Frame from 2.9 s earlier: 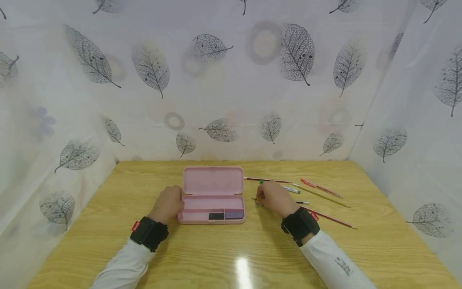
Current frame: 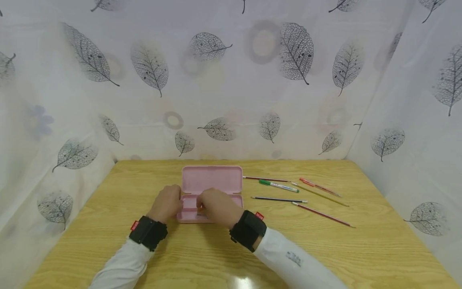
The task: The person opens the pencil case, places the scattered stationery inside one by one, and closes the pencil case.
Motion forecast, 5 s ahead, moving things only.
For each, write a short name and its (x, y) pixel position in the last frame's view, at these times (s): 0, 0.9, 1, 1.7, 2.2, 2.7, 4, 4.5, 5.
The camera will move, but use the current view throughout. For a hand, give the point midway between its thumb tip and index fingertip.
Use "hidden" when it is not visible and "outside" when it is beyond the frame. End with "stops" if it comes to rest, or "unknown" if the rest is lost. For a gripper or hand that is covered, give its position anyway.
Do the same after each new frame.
right hand: (198, 211) (191, 214) (192, 214) (192, 215) (193, 216) (193, 214) (228, 199) (256, 196) (284, 195)

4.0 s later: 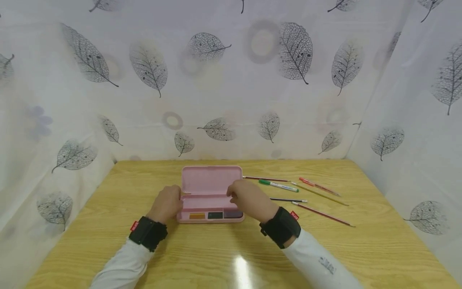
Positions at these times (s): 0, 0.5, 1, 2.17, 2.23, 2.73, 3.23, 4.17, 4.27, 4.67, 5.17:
red pencil with white eraser tip: (323, 214) (323, 214) (323, 214) (323, 214) (323, 214) (314, 207) (313, 206) (308, 201) (306, 200) (294, 194) (275, 190)
right hand: (228, 199) (256, 196) (284, 195) (311, 209) (312, 209) (314, 212) (313, 211) (310, 205) (307, 204) (293, 197) (274, 193)

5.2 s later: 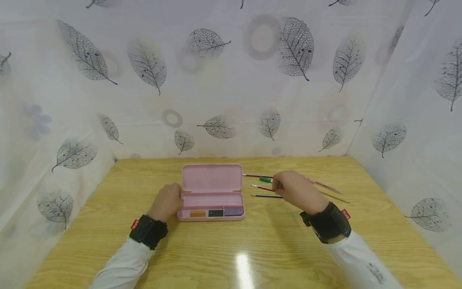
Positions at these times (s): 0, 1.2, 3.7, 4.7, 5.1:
red pencil with white eraser tip: (274, 191) (230, 187) (207, 198) (209, 200) (214, 200)
right hand: (275, 191) (232, 187) (207, 194) (207, 194) (209, 189)

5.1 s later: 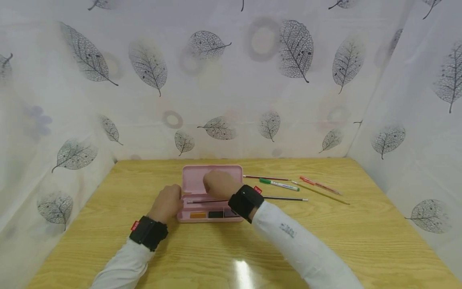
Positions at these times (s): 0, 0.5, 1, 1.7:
right hand: (209, 190) (219, 193) (213, 198) (230, 185)

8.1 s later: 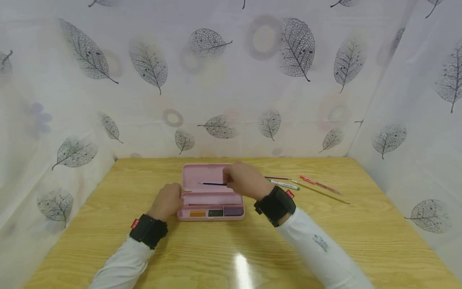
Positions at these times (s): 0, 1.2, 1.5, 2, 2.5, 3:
dark blue pencil: (224, 185) (201, 184) (202, 189) (206, 190) (208, 195) (208, 198)
right hand: (226, 185) (201, 185) (202, 189) (208, 190) (210, 195) (210, 196)

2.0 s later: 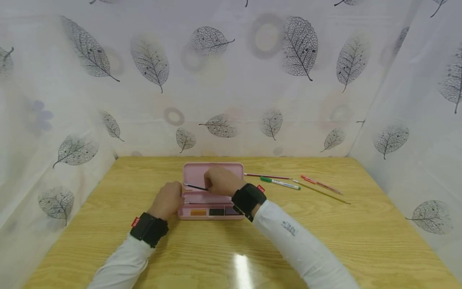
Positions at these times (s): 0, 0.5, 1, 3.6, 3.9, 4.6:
dark blue pencil: (207, 189) (209, 195) (209, 198) (213, 202) stops
right hand: (209, 189) (211, 194) (211, 196) (257, 187) unknown

